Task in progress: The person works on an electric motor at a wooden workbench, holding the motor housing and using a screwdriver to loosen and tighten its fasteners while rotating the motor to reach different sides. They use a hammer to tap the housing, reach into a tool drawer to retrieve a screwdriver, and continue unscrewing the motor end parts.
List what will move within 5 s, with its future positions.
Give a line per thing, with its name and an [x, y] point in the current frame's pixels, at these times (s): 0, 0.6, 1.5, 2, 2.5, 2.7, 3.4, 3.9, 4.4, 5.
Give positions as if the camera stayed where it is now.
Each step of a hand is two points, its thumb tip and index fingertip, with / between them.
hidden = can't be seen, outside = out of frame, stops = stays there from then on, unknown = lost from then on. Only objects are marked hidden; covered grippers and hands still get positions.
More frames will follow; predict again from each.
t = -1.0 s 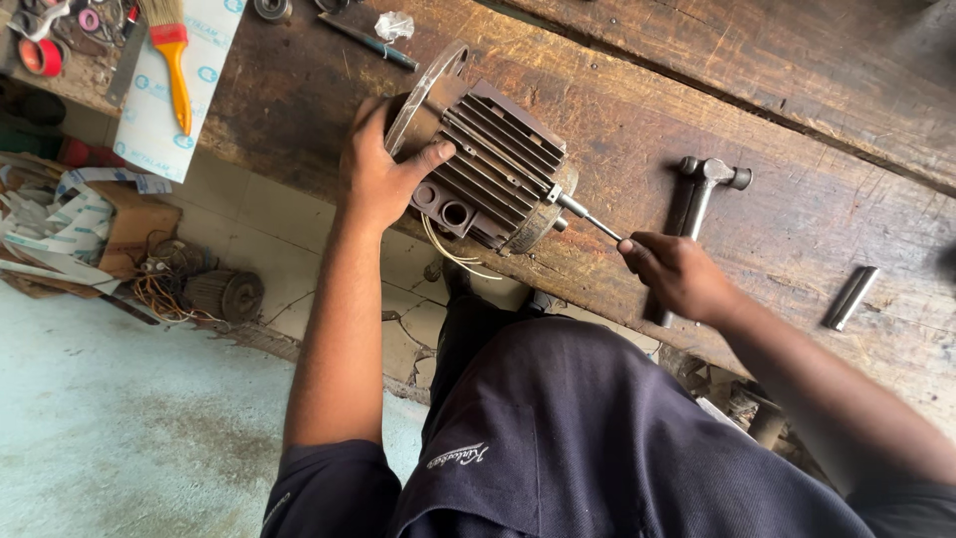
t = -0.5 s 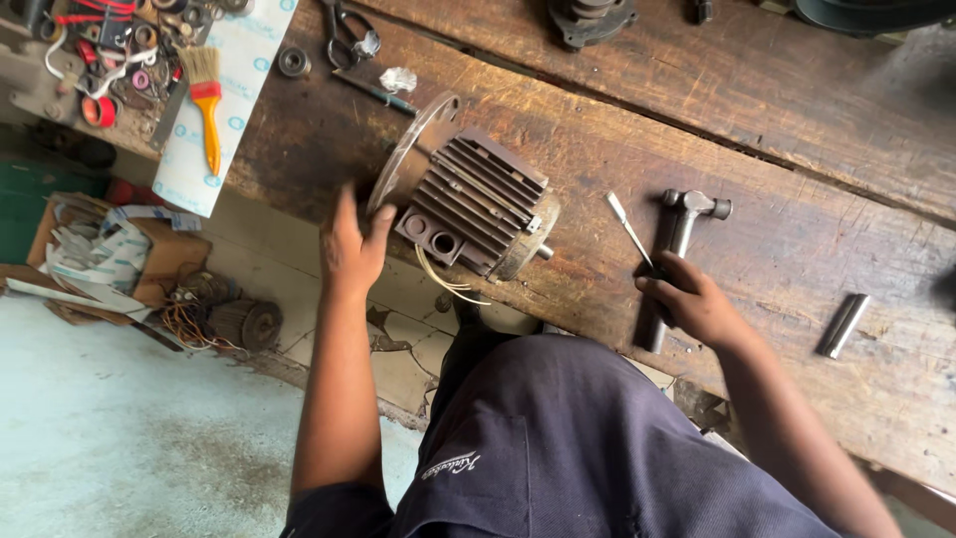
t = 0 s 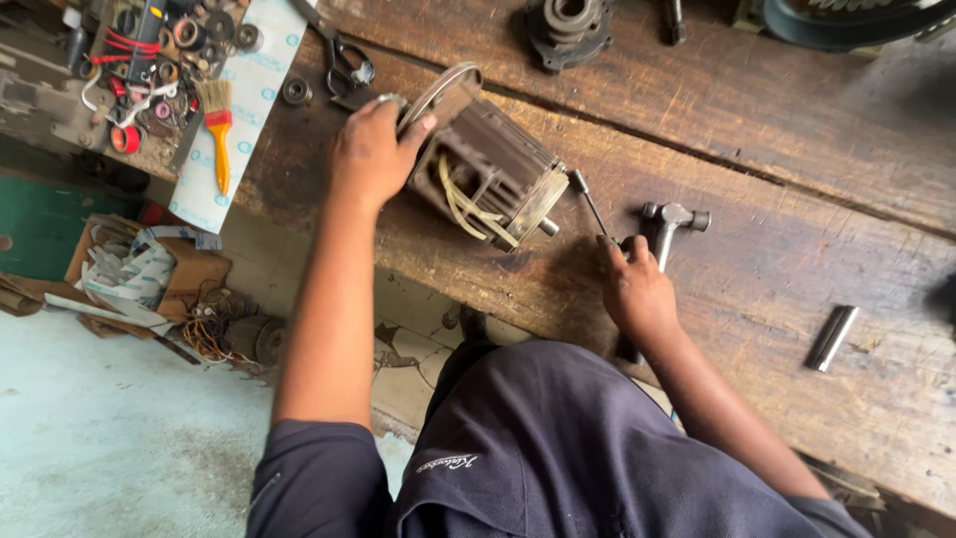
finned electric motor: [481, 164] [502, 135] [440, 225] [456, 216] [461, 207] [461, 205] [462, 197] stops
green-handled socket screwdriver: [603, 232] [633, 232] [586, 284] [601, 271] [606, 250] [612, 245] [602, 235] [605, 231] [605, 230] [612, 241]
left hand: [423, 121]/[393, 125] [424, 128]/[425, 95] [361, 236]/[356, 213] [398, 221]/[365, 181] [393, 187]/[373, 176] [387, 185]/[369, 166] [406, 171]/[384, 139] stops
right hand: [616, 275]/[604, 234] [637, 264]/[641, 234] [598, 302]/[596, 290] [614, 292]/[612, 273] [617, 251]/[622, 274] [617, 262]/[636, 255] [616, 259]/[628, 228] [618, 252]/[617, 226] [620, 252]/[620, 225] [635, 258]/[642, 243]

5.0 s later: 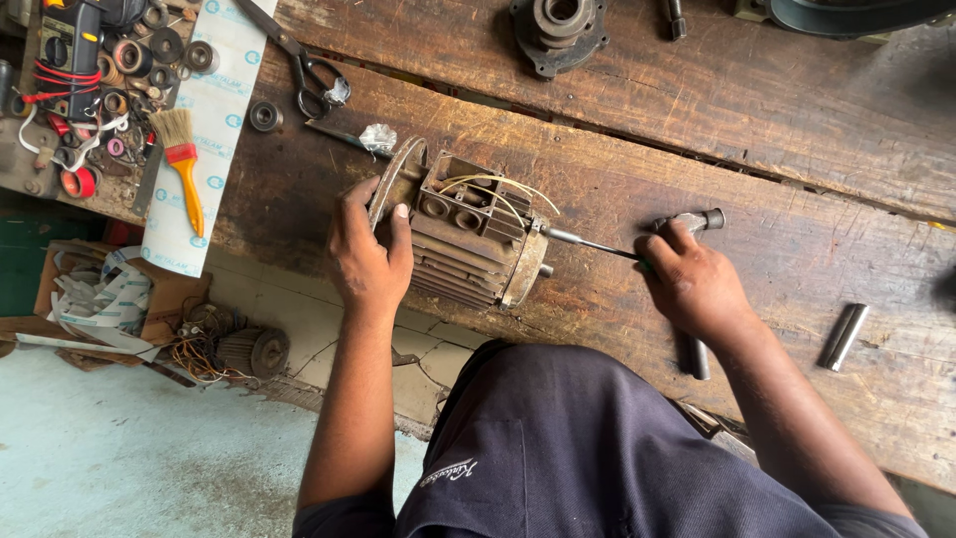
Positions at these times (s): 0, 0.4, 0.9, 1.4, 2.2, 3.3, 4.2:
finned electric motor: [465, 232] [467, 231] [467, 228] [467, 229] [463, 229] [480, 197] [476, 200]
green-handled socket screwdriver: [618, 253] [622, 241] [556, 225] [567, 185] [600, 192] [672, 276] [654, 279]
long thin through-bolt: hidden hidden hidden hidden [581, 219] [595, 271] [580, 275]
left hand: [398, 206]/[375, 181] [399, 205]/[376, 180] [404, 200]/[381, 173] [410, 202]/[384, 169] [415, 199]/[389, 164] [422, 146]/[416, 103] [500, 281]/[503, 267]
right hand: [644, 270]/[649, 252] [578, 258]/[577, 251] [553, 234]/[556, 218] [558, 228]/[564, 218] [597, 234]/[606, 221] [645, 304]/[647, 300] [626, 307]/[626, 303]

